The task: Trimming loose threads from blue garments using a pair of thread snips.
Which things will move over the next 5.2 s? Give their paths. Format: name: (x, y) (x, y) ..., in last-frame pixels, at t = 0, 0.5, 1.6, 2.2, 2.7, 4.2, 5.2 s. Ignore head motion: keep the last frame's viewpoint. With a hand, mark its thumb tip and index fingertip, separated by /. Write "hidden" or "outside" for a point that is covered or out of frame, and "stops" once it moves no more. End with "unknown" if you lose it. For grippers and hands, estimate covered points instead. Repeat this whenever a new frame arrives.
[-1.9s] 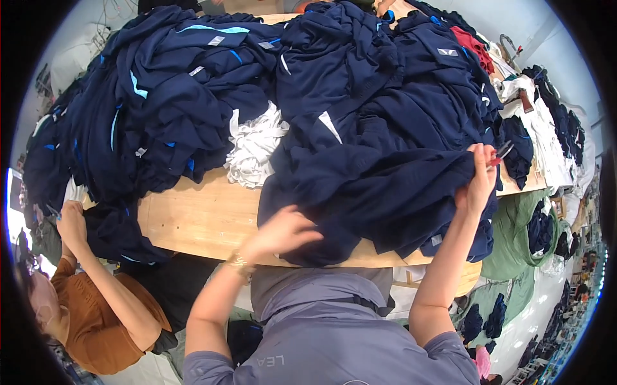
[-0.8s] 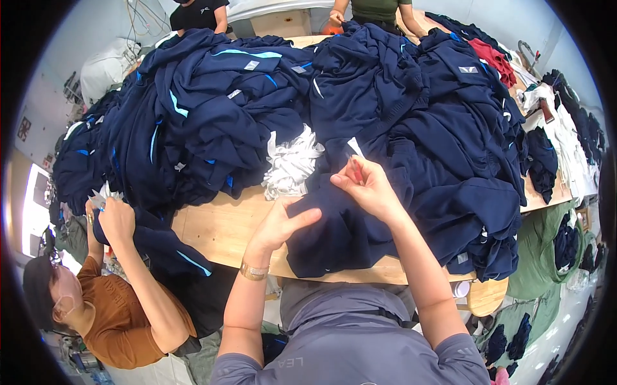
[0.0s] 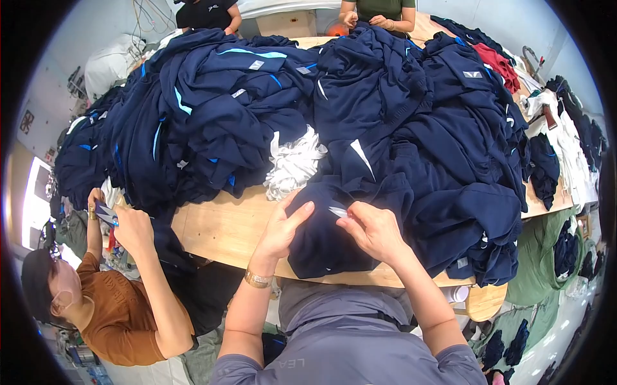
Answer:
red-handled thread snips: (345, 215) (354, 191) (416, 164) (347, 212) (338, 213) (352, 216) (350, 228)
navy garment with white stripe: (337, 223) (338, 225) (357, 218) (347, 206) (347, 202) (338, 211) (340, 211)
left hand: (311, 204)/(314, 190) (314, 202)/(315, 187) (330, 231)/(320, 225) (318, 220)/(321, 211) (320, 223)/(323, 212) (316, 201)/(313, 210) (326, 202)/(317, 213)
right hand: (338, 223)/(355, 220) (349, 198)/(355, 200) (394, 159)/(404, 172) (336, 220)/(353, 214) (331, 224)/(350, 215) (337, 223)/(354, 217) (342, 238)/(360, 229)

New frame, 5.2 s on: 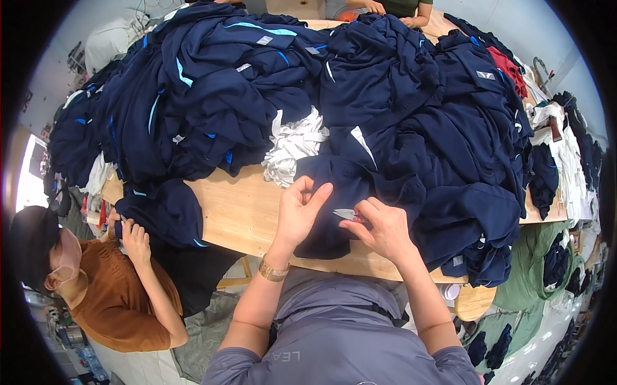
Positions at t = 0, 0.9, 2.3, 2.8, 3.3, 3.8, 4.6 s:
red-handled thread snips: (351, 216) (360, 215) (350, 211) (422, 197) (422, 198) (360, 216) (359, 221)
navy garment with white stripe: (342, 197) (333, 200) (343, 210) (350, 213) (356, 214) (350, 211) (346, 211)
left hand: (328, 186)/(318, 198) (297, 236)/(291, 236) (306, 224)/(301, 216) (335, 247)/(321, 233) (333, 210)/(325, 207) (317, 192)/(320, 195) (331, 200)/(331, 200)
right hand: (342, 226)/(360, 217) (361, 223)/(368, 215) (343, 215)/(353, 206) (384, 216)/(404, 215) (394, 209)/(410, 211) (351, 225)/(371, 224) (348, 220)/(356, 209)

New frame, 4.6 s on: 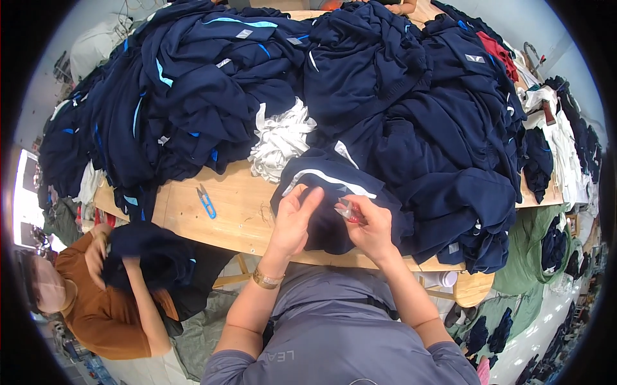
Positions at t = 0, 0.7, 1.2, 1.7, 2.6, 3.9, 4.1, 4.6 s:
red-handled thread snips: (349, 212) (352, 206) (352, 207) (352, 204) (363, 190) (358, 216) (350, 218) (348, 218)
left hand: (319, 192)/(319, 192) (322, 196)/(317, 191) (320, 194)/(316, 194) (324, 196)/(319, 198) (323, 195)/(318, 197) (307, 199)/(321, 195) (306, 201)/(320, 195) (314, 205)/(325, 196)
right hand: (338, 211)/(345, 200) (344, 215)/(361, 212) (345, 215)/(360, 212) (346, 211)/(361, 213) (355, 199)/(365, 202) (349, 222)/(363, 221) (340, 228)/(359, 225) (340, 227)/(362, 226)

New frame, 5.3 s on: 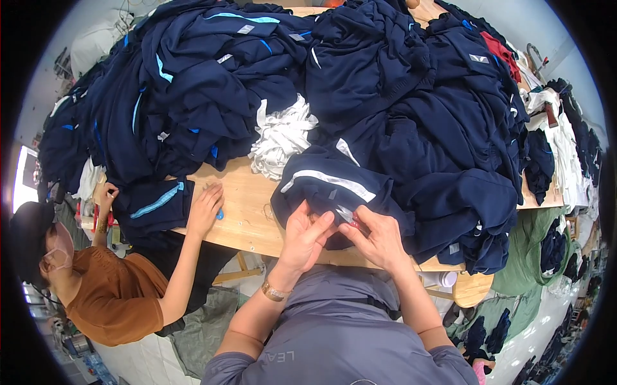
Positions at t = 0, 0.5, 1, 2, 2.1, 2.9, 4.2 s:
red-handled thread snips: (349, 218) (352, 216) (350, 218) (350, 218) (351, 218) (352, 218) (366, 211)
left hand: (329, 213)/(329, 195) (314, 205)/(328, 199) (319, 206)/(332, 209) (332, 214)/(339, 217) (333, 214)/(340, 217) (321, 210)/(334, 208) (260, 204)/(274, 199)
right hand: (341, 228)/(364, 228) (343, 226)/(364, 226) (341, 228)/(364, 228) (344, 228)/(364, 229) (344, 227)/(364, 228) (341, 226)/(363, 226) (360, 213)/(365, 209)

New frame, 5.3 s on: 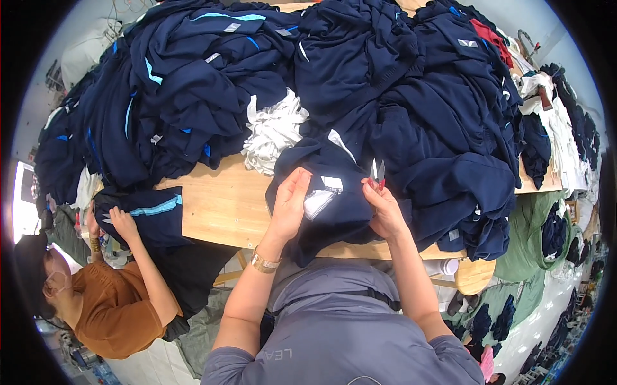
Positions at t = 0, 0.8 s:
red-handled thread snips: (377, 178) (374, 190)
right hand: (365, 187)/(359, 183) (344, 202)/(346, 201)

